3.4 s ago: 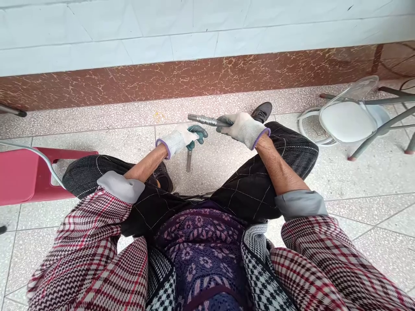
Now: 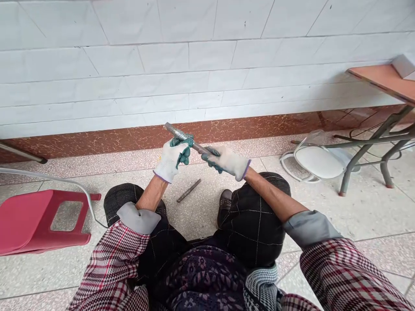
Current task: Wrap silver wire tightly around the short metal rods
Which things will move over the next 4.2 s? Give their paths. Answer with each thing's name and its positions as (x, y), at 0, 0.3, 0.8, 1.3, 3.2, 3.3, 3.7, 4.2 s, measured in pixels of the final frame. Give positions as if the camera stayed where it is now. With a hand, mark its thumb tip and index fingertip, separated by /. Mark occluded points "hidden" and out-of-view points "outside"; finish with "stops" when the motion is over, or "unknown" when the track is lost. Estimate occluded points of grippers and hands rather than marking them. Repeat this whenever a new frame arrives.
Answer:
metal rod wrapped with silver wire: (193, 144) (196, 141) (198, 160) hidden (191, 152) (189, 148) (173, 134) (164, 147)
short dark metal rod: (189, 190) (190, 190) (193, 193) (194, 193) (197, 194) (197, 194) (193, 196) (193, 194)
left hand: (190, 144)/(190, 141) (193, 145)/(193, 145) (182, 153)/(184, 151) (193, 168)/(198, 167) (183, 138)/(184, 140) (176, 131)/(179, 136) (177, 129)/(173, 129) (180, 138)/(171, 142)
right hand: (202, 157)/(199, 156) (201, 149)/(199, 141) (201, 154)/(198, 157) unknown

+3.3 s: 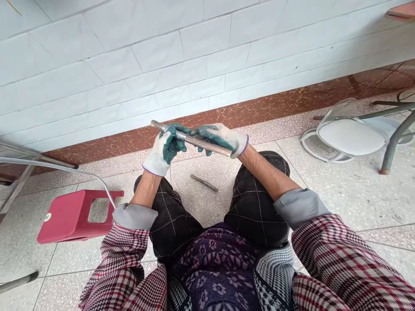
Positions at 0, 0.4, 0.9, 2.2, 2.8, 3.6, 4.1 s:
metal rod wrapped with silver wire: (191, 139) (176, 128) (169, 142) (180, 161) (178, 138) (190, 151) (198, 148)
left hand: (176, 124)/(181, 129) (179, 122)/(176, 123) (183, 131)/(176, 136) (194, 166)/(196, 159) (187, 143)/(186, 134) (206, 152)/(208, 145) (202, 152)/(205, 159)
right hand: (194, 132)/(192, 137) (181, 158)/(176, 160) (198, 144)/(194, 148) (202, 146)/(202, 148) (196, 151)/(190, 153) (197, 139)/(198, 141) (204, 127)/(202, 133)

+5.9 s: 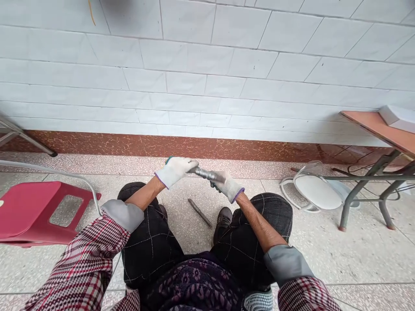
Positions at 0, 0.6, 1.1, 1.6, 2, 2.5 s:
metal rod wrapped with silver wire: (196, 171) (184, 153) (198, 170) (188, 145) (200, 143) (224, 142)
left hand: (191, 170)/(194, 168) (181, 157)/(182, 156) (194, 174)/(195, 174) (198, 151)/(202, 146) (203, 146)/(204, 143) (212, 154)/(211, 152)
right hand: (203, 178)/(204, 176) (203, 182)/(197, 181) (219, 166)/(220, 172) (216, 169)/(214, 165) (198, 154)/(200, 151) (216, 139)/(219, 144)

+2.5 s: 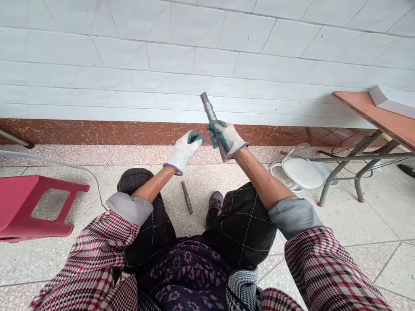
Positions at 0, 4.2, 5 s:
metal rod wrapped with silver wire: (214, 126) (217, 157) (205, 176)
short dark metal rod: (187, 197) (176, 183) (181, 193)
left hand: (202, 140)/(201, 138) (196, 162)/(200, 165) (197, 158)/(197, 159)
right hand: (205, 124)/(208, 129) (210, 158)/(211, 158) (208, 181)/(206, 178)

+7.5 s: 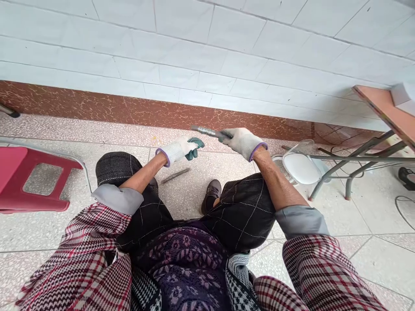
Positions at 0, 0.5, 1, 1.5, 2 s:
metal rod wrapped with silver wire: (215, 143) (214, 147) (220, 132) (213, 149) (223, 128)
left hand: (200, 146)/(201, 148) (197, 142)/(201, 146) (200, 148)/(205, 149) (195, 142)/(200, 143) (205, 126)/(210, 134)

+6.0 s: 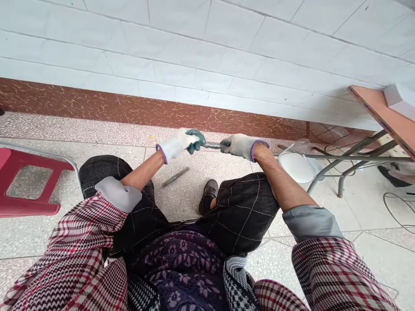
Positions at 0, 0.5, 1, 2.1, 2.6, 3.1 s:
metal rod wrapped with silver wire: (222, 146) (225, 123) (219, 148) hidden (228, 120) (221, 142)
short dark metal rod: (176, 176) (175, 176) (175, 175) (175, 165) (176, 170) (173, 174)
left hand: (198, 142)/(203, 143) (200, 146)/(204, 146) (201, 149)/(205, 150) (194, 142)/(199, 142) (193, 147)/(198, 146) (199, 148)/(204, 146)

